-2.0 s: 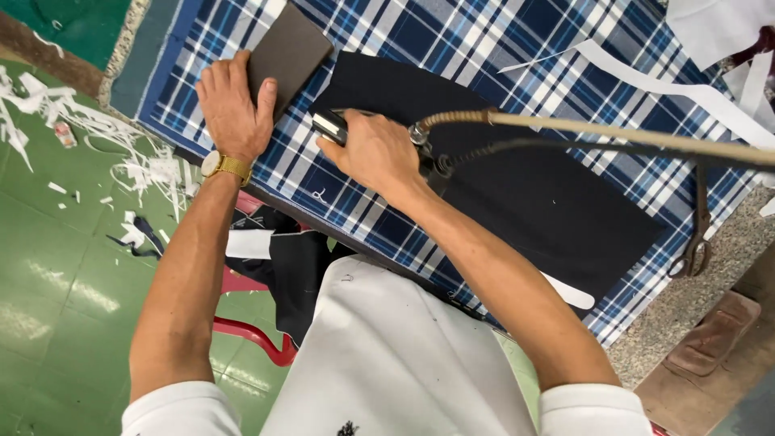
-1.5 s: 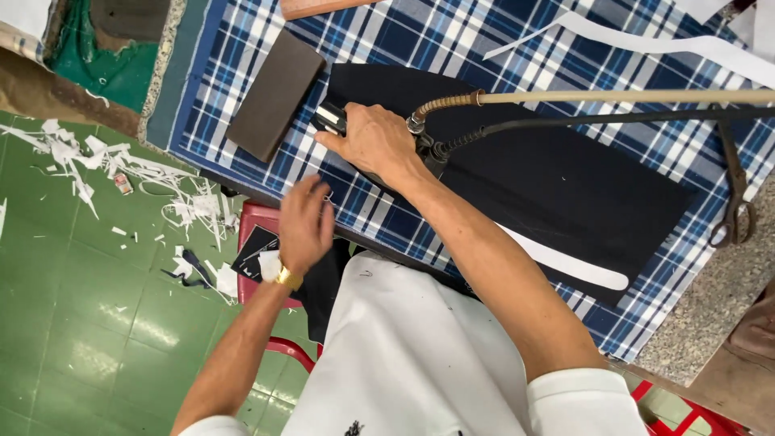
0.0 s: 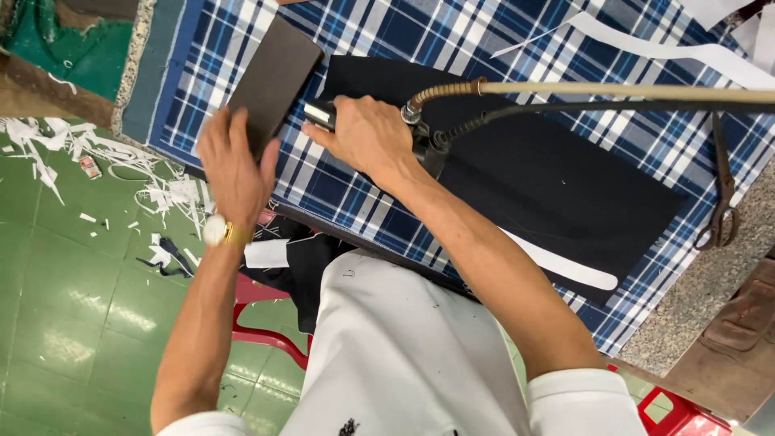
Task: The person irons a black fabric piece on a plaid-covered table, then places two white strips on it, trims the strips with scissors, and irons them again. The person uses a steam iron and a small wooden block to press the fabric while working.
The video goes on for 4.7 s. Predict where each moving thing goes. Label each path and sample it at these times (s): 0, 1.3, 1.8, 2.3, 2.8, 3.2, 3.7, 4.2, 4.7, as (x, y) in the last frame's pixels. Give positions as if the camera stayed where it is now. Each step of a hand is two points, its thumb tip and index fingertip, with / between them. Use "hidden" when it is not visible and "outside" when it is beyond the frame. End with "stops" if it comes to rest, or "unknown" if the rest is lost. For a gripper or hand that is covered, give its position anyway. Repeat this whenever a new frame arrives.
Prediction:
steam iron: (380, 143) (529, 255) (529, 262) (558, 276) (602, 290) (565, 268) (517, 238) (517, 240) (532, 245)
dark brown pressing block: (271, 87) (402, 177) stops
left hand: (277, 137)/(245, 110) (396, 174)/(413, 150) (388, 173)/(412, 152) (389, 169)/(412, 154) (390, 171)/(412, 151) (391, 175)/(414, 156) (392, 181)/(416, 156) (390, 182)/(415, 156) (396, 172)/(415, 152)
right hand: (313, 128)/(344, 127) (489, 258)/(502, 250) (488, 266)/(500, 240) (517, 279)/(526, 258) (581, 312)/(591, 287) (533, 285)/(542, 261) (482, 256)/(495, 230) (481, 255)/(492, 232) (490, 252)/(500, 230)

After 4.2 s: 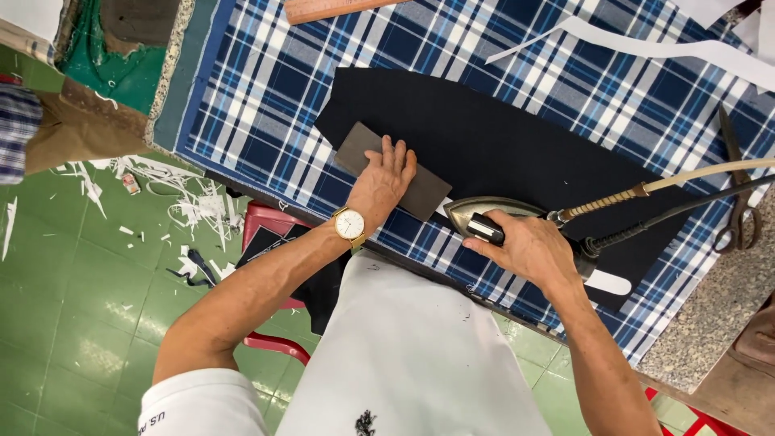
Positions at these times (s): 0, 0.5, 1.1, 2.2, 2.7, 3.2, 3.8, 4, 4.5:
steam iron: (509, 230) (524, 235) (657, 297) (511, 229) (505, 227) (511, 230) (553, 259) (585, 275) (612, 295)
right hand: (472, 245)/(485, 224) (481, 241)/(493, 222) (628, 317)/(635, 305) (467, 241)/(481, 224) (465, 241)/(480, 224) (466, 242)/(482, 224) (511, 266)/(527, 258) (551, 278)/(564, 275) (587, 298)/(609, 281)

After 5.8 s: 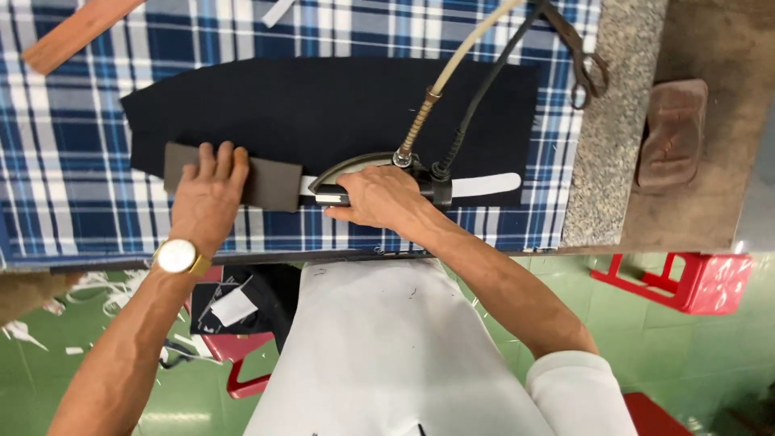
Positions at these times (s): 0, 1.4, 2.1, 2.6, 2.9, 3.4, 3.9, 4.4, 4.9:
steam iron: (375, 182) (406, 156) (523, 125) (497, 165) (410, 192) (425, 196) (566, 184) (486, 187) (341, 189)
dark brown pressing block: (232, 177) (233, 179) (234, 180) (232, 179) (233, 179) (234, 179) (236, 181) (232, 179) (190, 172)
left hand: (229, 178)/(242, 148) (226, 186)/(240, 154) (225, 189)/(241, 154) (225, 186)/(241, 152) (226, 185)/(242, 151) (224, 190)/(242, 152) (227, 187)/(242, 152) (228, 184)/(241, 152) (196, 204)/(182, 142)
right hand: (331, 211)/(350, 201) (353, 149)/(372, 138) (506, 79)/(525, 95) (465, 183)/(480, 162) (354, 232)/(376, 211) (373, 222)/(383, 209) (539, 206)/(546, 192) (461, 217)/(472, 197) (302, 219)/(315, 195)

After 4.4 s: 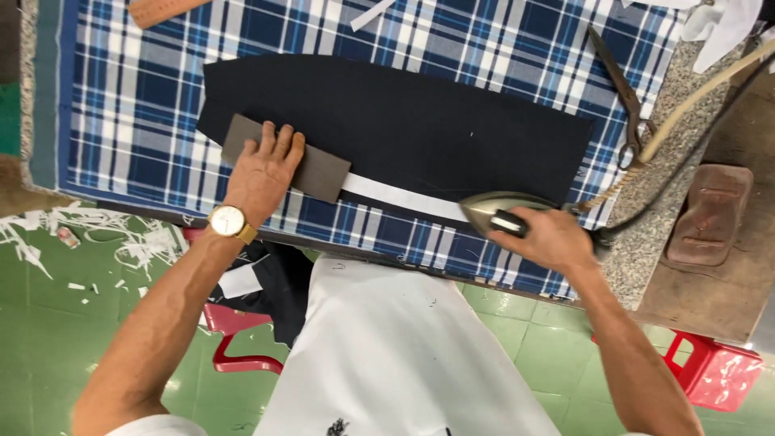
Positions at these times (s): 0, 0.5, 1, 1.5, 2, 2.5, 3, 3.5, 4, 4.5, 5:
steam iron: (523, 222) (388, 191) (285, 143) (254, 133) (304, 155) (502, 216) (555, 236) (360, 184) (249, 138) (275, 149) (471, 208)
dark brown pressing block: (286, 159) (251, 143) (156, 75) (166, 73) (161, 73) (159, 85) (160, 86) (163, 81) (162, 75) (164, 75) (158, 82)
left hand: (281, 163)/(301, 135) (248, 174)/(253, 115) (177, 111)/(138, 66) (186, 98)/(131, 59) (178, 97)/(125, 55) (173, 99)/(125, 61) (175, 102)/(130, 74) (175, 99)/(123, 60) (182, 101)/(128, 57) (181, 100)/(127, 58) (172, 97)/(128, 65)
right hand: (493, 244)/(506, 228) (346, 210)/(361, 191) (222, 159)/(252, 147) (182, 156)/(207, 117) (246, 170)/(272, 159) (471, 234)/(482, 219) (534, 247)/(549, 224) (313, 196)/(331, 174) (178, 147)/(212, 126) (212, 159)/(240, 161) (435, 226)/(455, 220)

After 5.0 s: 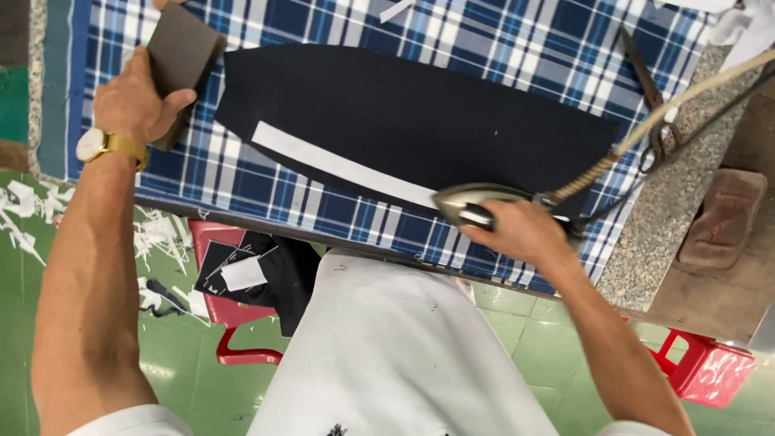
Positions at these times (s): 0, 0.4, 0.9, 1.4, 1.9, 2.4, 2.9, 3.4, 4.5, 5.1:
steam iron: (499, 211) (588, 237) (432, 201) (260, 130) (335, 166) (516, 218) (544, 230) (467, 203) (584, 237) (615, 249)
dark brown pressing block: (177, 73) (175, 74) (179, 70) (177, 62) (175, 67) (332, 158) (384, 184) (258, 150) (153, 73) (153, 73)
white strip with pointed end: (397, 10) (397, 10) (397, 10) (397, 10) (397, 10) (397, 10) (397, 10) (397, 10) (397, 10) (433, 19)
left hand: (192, 89)/(146, 54) (191, 91)/(144, 56) (192, 92)/(143, 53) (196, 91)/(140, 47) (200, 97)/(140, 52) (324, 193)/(334, 131) (373, 209)/(397, 161) (249, 176)/(264, 124) (344, 33)/outside (449, 14)/(449, 4)
right hand: (462, 228)/(481, 223) (568, 240)/(587, 218) (390, 212)/(410, 188) (188, 134)/(235, 126) (280, 178)/(297, 172) (481, 233)/(497, 232) (511, 239)/(522, 232) (414, 216)/(426, 202) (561, 232)/(568, 230) (590, 239)/(593, 237)

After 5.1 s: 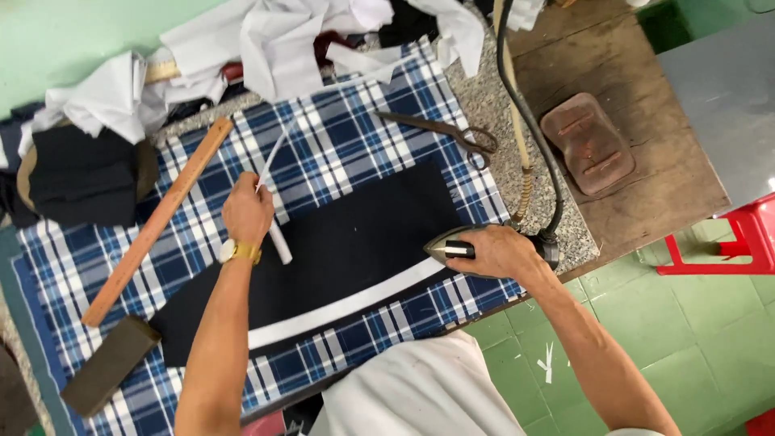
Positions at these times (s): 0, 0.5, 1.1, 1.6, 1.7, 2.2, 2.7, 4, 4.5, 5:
steam iron: (480, 249) (471, 258) (468, 263) (465, 263) (464, 264) (483, 254) (495, 244) (514, 240) stops
white strip with pointed end: (264, 194) (105, 347) (298, 285) (321, 251) (321, 251) (310, 270) (286, 289) (316, 294) (310, 295) (304, 292)
left hand: (263, 189)/(259, 185) (211, 396)/(201, 397) (417, 335)/(392, 302) (284, 306)/(278, 300) (271, 292)/(251, 278) (294, 281)/(295, 275) (334, 290)/(313, 271) (330, 311)/(303, 293) (324, 315)/(299, 295) (337, 310)/(313, 286)
right hand: (451, 259)/(464, 250) (449, 266)/(465, 253) (444, 270)/(460, 255) (443, 267)/(457, 253) (442, 268)/(458, 252) (460, 237)/(483, 233) (473, 228)/(497, 225) (494, 216)/(518, 217) stops

